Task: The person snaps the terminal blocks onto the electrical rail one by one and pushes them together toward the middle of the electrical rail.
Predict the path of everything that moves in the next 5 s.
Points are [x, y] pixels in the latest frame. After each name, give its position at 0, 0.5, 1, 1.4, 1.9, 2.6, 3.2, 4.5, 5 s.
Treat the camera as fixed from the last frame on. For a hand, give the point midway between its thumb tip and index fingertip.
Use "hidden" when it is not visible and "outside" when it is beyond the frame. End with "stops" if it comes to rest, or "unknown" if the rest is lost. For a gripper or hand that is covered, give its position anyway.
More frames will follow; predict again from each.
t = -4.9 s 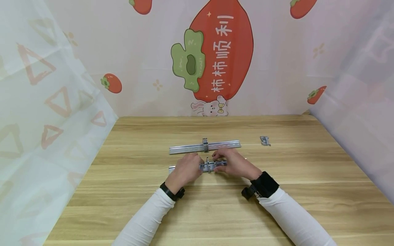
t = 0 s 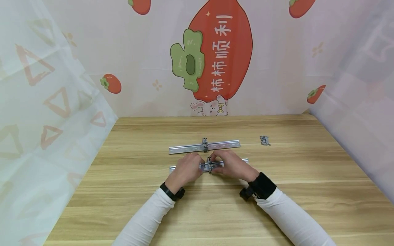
right hand: [209, 168] [209, 168] [208, 168] [210, 167] [223, 156] [247, 145] [253, 138] [256, 141] [259, 145]

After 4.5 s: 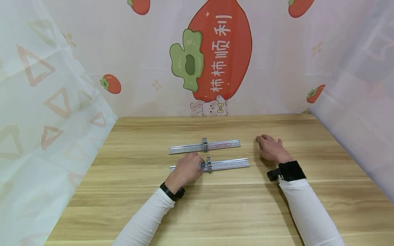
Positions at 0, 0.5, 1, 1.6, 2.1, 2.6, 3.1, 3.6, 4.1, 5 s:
gray terminal block: hidden hidden hidden [261, 144] [260, 145] [260, 145] [259, 143] [257, 142] [255, 140] [248, 140]
right hand: [256, 141] [259, 144] [259, 145] [259, 145] [258, 144] [257, 144] [255, 143] [253, 143] [250, 142] [243, 142]

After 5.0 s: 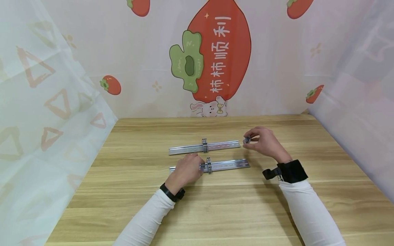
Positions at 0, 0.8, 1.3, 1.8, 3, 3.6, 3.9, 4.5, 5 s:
gray terminal block: [247, 140] [237, 143] [232, 146] [225, 151] [216, 160] [214, 161] stops
right hand: [242, 143] [233, 147] [228, 148] [222, 152] [213, 164] [212, 165] stops

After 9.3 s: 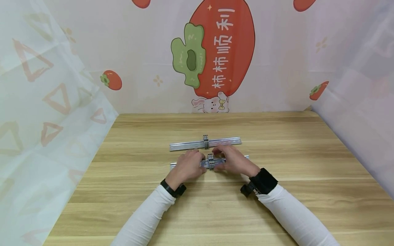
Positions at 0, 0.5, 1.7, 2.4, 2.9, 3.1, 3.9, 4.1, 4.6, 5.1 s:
left hand: [202, 167] [205, 167] [198, 167] [169, 172] [168, 169] [167, 168] [166, 165] stops
right hand: [210, 162] [211, 164] [216, 162] [245, 161] [245, 161] [244, 158] stops

